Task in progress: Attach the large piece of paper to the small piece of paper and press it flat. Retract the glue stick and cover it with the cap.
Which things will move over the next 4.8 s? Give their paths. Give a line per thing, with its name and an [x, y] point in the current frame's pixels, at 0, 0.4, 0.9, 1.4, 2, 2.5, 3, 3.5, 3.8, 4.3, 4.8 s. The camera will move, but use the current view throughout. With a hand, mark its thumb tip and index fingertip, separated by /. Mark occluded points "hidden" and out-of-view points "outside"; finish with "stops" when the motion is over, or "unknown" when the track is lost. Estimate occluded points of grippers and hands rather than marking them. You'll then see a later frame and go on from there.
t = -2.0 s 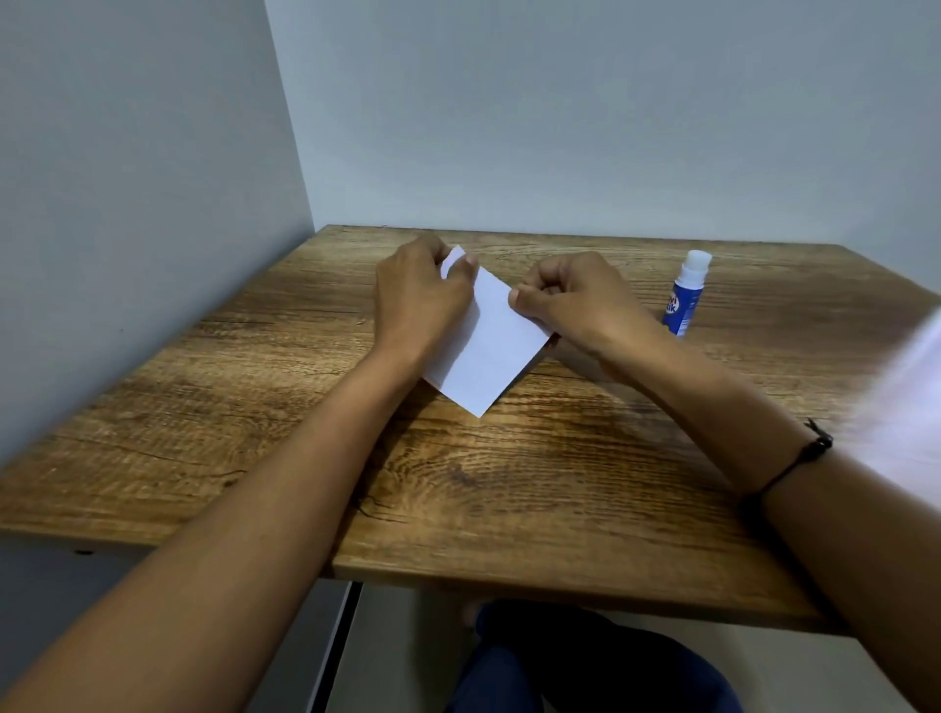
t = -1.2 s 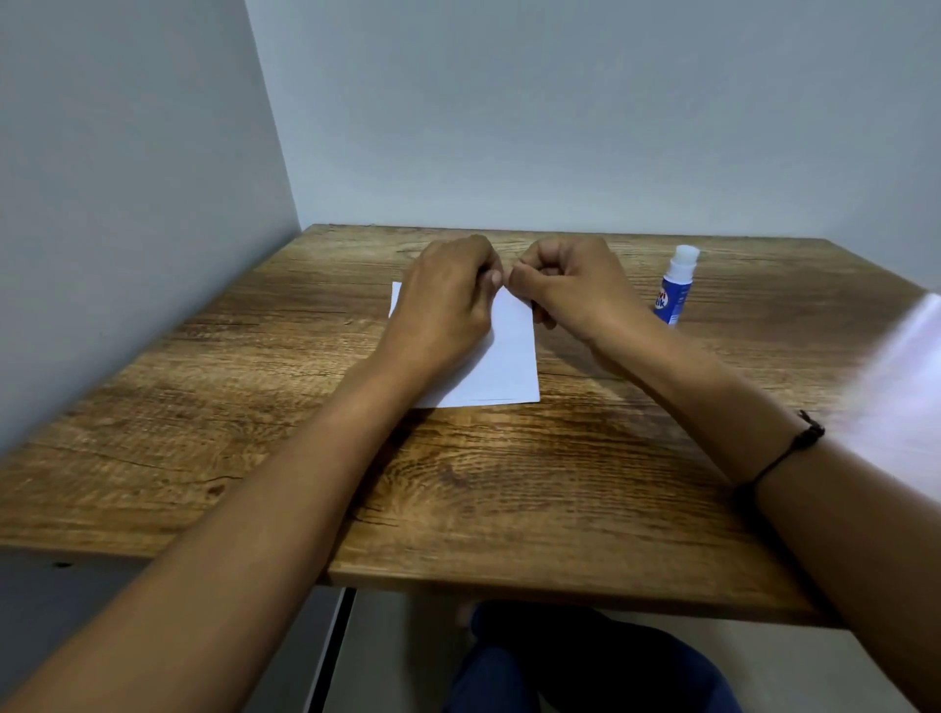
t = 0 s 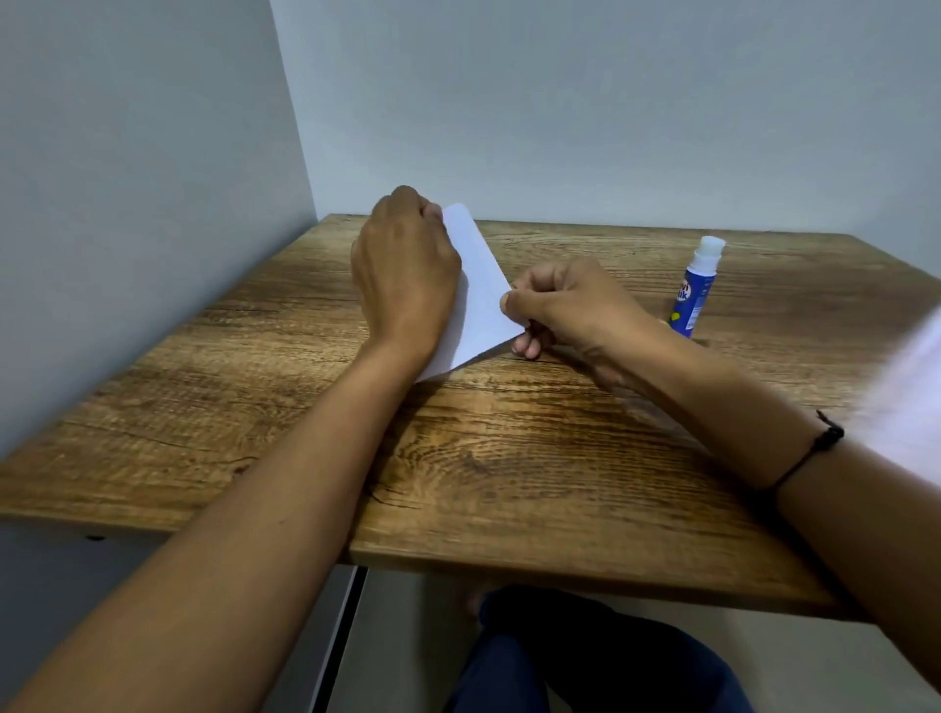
white paper: [456, 297] [483, 307] [491, 355] stops
blue glue stick: [695, 288] [695, 288] [695, 288] [695, 288] [690, 293] [654, 261] [658, 229] [656, 244] stops
yellow glue stick cap: hidden hidden [659, 327] [649, 339] [797, 275] [734, 304] [680, 328] [693, 330] stops
left hand: [420, 199]/[420, 214] [408, 268]/[421, 228] [453, 323]/[455, 319] [558, 293]/[578, 277] [703, 311]/[691, 273] [669, 258]/[669, 255] [666, 218]/[676, 237] [664, 240]/[672, 247] [668, 233]/[672, 250] [668, 234]/[673, 252] [671, 236]/[679, 253]
right hand: [502, 304]/[516, 314] [571, 266]/[571, 251] [520, 338]/[516, 328] [666, 338]/[627, 304] [789, 244]/[769, 267] [701, 287]/[697, 323] [650, 293]/[616, 295] [627, 307]/[632, 304] [647, 294]/[613, 311] [642, 299]/[611, 301] [639, 303]/[610, 307]

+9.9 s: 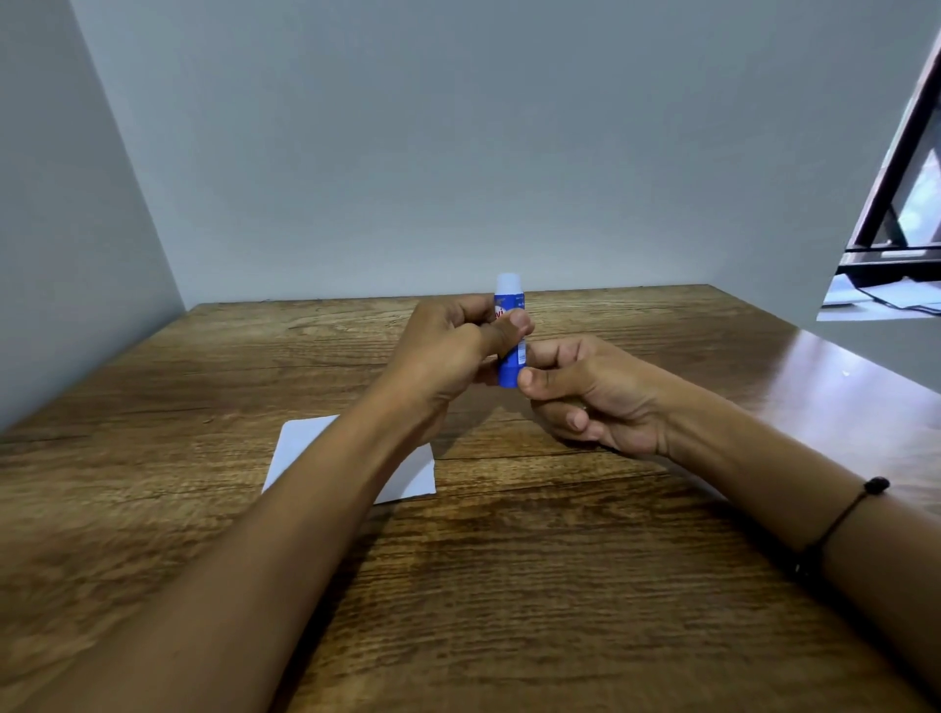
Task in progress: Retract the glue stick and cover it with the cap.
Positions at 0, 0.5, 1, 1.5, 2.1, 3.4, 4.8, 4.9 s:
yellow glue stick cap: hidden hidden hidden hidden [578, 411] [579, 400] [576, 382] [576, 380]
right hand: [507, 384]/[485, 379] [503, 385]/[484, 378] [498, 387]/[482, 379] [498, 390]/[483, 382] [503, 387]/[473, 387] [509, 373]/[479, 373] [500, 373]/[493, 374] [515, 350]/[512, 362]

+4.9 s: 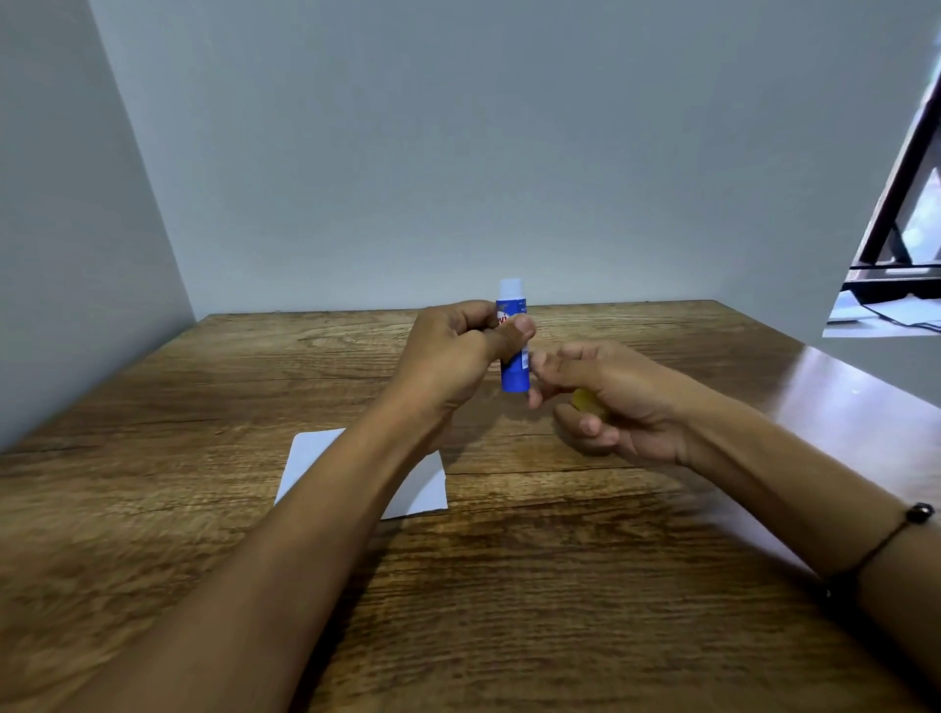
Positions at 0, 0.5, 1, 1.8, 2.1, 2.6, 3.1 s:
blue glue stick: [513, 335] [527, 347] [526, 362] [525, 383] [528, 373] [514, 378] [524, 389]
yellow glue stick cap: [585, 400] [589, 313] [570, 307] [553, 366] [557, 356] [515, 330] [525, 343]
left hand: [527, 318]/[530, 335] [543, 331]/[547, 348] [557, 354]/[539, 366] [553, 386]/[531, 396] [563, 373]/[540, 380] [540, 372]/[529, 367] [550, 386]/[532, 404]
right hand: [524, 369]/[521, 381] [586, 292]/[578, 295] [569, 319]/[564, 286] [542, 340]/[563, 378] [537, 310]/[570, 381] [530, 391]/[511, 348] [511, 401]/[517, 349]

